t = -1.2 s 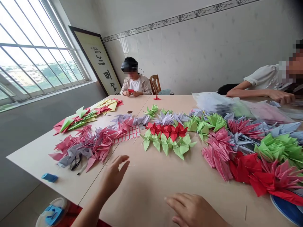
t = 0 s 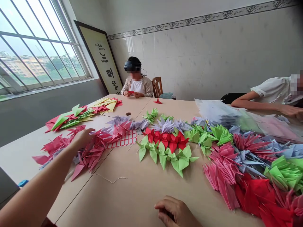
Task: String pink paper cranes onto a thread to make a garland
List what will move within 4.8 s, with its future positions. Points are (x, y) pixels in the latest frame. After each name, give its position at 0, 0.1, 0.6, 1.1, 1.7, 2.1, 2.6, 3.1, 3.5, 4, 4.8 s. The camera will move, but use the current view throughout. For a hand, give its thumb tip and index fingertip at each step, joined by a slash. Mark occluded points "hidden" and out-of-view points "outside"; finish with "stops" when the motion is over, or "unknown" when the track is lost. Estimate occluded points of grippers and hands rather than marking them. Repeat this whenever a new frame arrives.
string of pink paper cranes: (96, 143) (96, 143) (96, 143) (96, 143) (96, 143) (98, 145) (96, 143) (93, 140) (94, 133) (100, 133) (132, 159)
left hand: (97, 133)/(95, 131) (98, 133)/(95, 132) (99, 135)/(96, 133) (99, 135)/(97, 135) (98, 138)/(97, 134) (99, 140)/(100, 137) (95, 135)/(93, 133) (91, 130)/(89, 128) (83, 125)/(85, 121) (86, 123)/(87, 120) (112, 162)/(108, 161)

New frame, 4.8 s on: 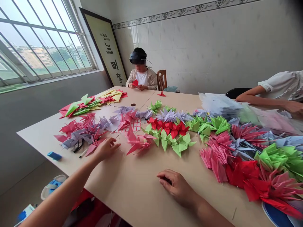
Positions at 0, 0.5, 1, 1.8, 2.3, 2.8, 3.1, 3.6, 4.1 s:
string of pink paper cranes: (137, 143) (138, 141) (141, 142) (150, 161) (157, 169) (151, 166) (155, 168) (157, 169) (158, 168)
left hand: (120, 142)/(117, 142) (118, 143)/(117, 145) (115, 134)/(113, 137) (196, 208)/(188, 209) (166, 167)/(168, 157) (155, 169)/(159, 159) (153, 172)/(160, 162) stops
right hand: (161, 180)/(156, 179) (161, 179)/(156, 178) (161, 179)/(156, 177) (172, 207)/(163, 194) (206, 195)/(200, 198) (217, 194)/(211, 188) (221, 197)/(221, 204) (220, 198)/(222, 208) (218, 201)/(220, 212)

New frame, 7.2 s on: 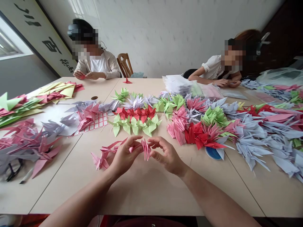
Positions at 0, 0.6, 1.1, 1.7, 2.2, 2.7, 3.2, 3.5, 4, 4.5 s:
left hand: (143, 146)/(143, 138) (142, 145)/(142, 138) (142, 146)/(143, 140) (144, 146)/(143, 141) (144, 147)/(146, 141) (145, 148)/(144, 149) (143, 148)/(143, 140) (144, 149)/(144, 139) (149, 151)/(149, 144) (150, 152)/(152, 147)
right hand: (150, 154)/(148, 140) (150, 152)/(145, 145) (148, 156)/(142, 150) (157, 142)/(154, 141) (155, 142)/(153, 140) (153, 141)/(152, 144) (151, 141)/(147, 144) (151, 141)/(147, 147) (150, 142)/(149, 151) (149, 143)/(148, 151)

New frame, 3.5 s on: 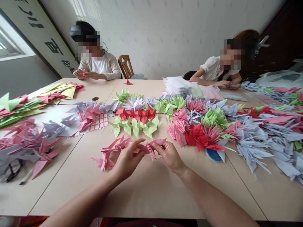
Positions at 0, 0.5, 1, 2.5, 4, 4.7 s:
left hand: (145, 151)/(145, 141) (150, 153)/(150, 146) (151, 153)/(153, 148) (148, 148)/(144, 150) (139, 148)/(140, 144) (98, 159)/(99, 148)
right hand: (152, 142)/(148, 148) (151, 144)/(150, 153) (150, 145)/(149, 152) (158, 142)/(160, 147) (168, 147)/(172, 152) (131, 156)/(133, 144)

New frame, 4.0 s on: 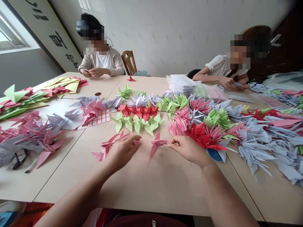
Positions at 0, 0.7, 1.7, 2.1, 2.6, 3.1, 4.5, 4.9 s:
string of pink paper cranes: (121, 140) (121, 145) (132, 148) (133, 146) (133, 145) (135, 147) (136, 146) (133, 146)
left hand: (140, 144)/(141, 140) (99, 153)/(101, 142) (113, 147)/(111, 146) (113, 140)/(113, 139) (126, 142)/(127, 141) (127, 143)/(127, 137) (116, 147)/(117, 136) (111, 146)/(112, 137)
right hand: (169, 144)/(172, 149) (132, 151)/(134, 140) (148, 145)/(149, 148) (151, 144)/(152, 147) (142, 144)/(142, 141) (149, 146)/(148, 146) (158, 154)/(155, 146) (158, 154)/(155, 147)

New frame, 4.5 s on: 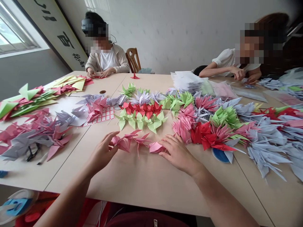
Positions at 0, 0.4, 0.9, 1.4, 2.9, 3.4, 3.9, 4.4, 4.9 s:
string of pink paper cranes: (138, 143) (136, 143) (138, 143) (136, 142) (133, 139) (132, 138) stops
left hand: (118, 143)/(120, 133) (114, 142)/(115, 134) (112, 140)/(113, 135) (112, 139)/(110, 132) (159, 143)/(158, 146) (158, 145)/(157, 149) (155, 139)/(151, 144) (153, 137)/(148, 143) (152, 136)/(147, 141)
right hand: (160, 152)/(157, 143) (160, 152)/(158, 145) (165, 149)/(165, 138) (165, 150)/(163, 142) (165, 141)/(162, 136) (162, 138)/(161, 138) (164, 142)/(157, 139) (164, 142)/(165, 144) (163, 154)/(166, 155)

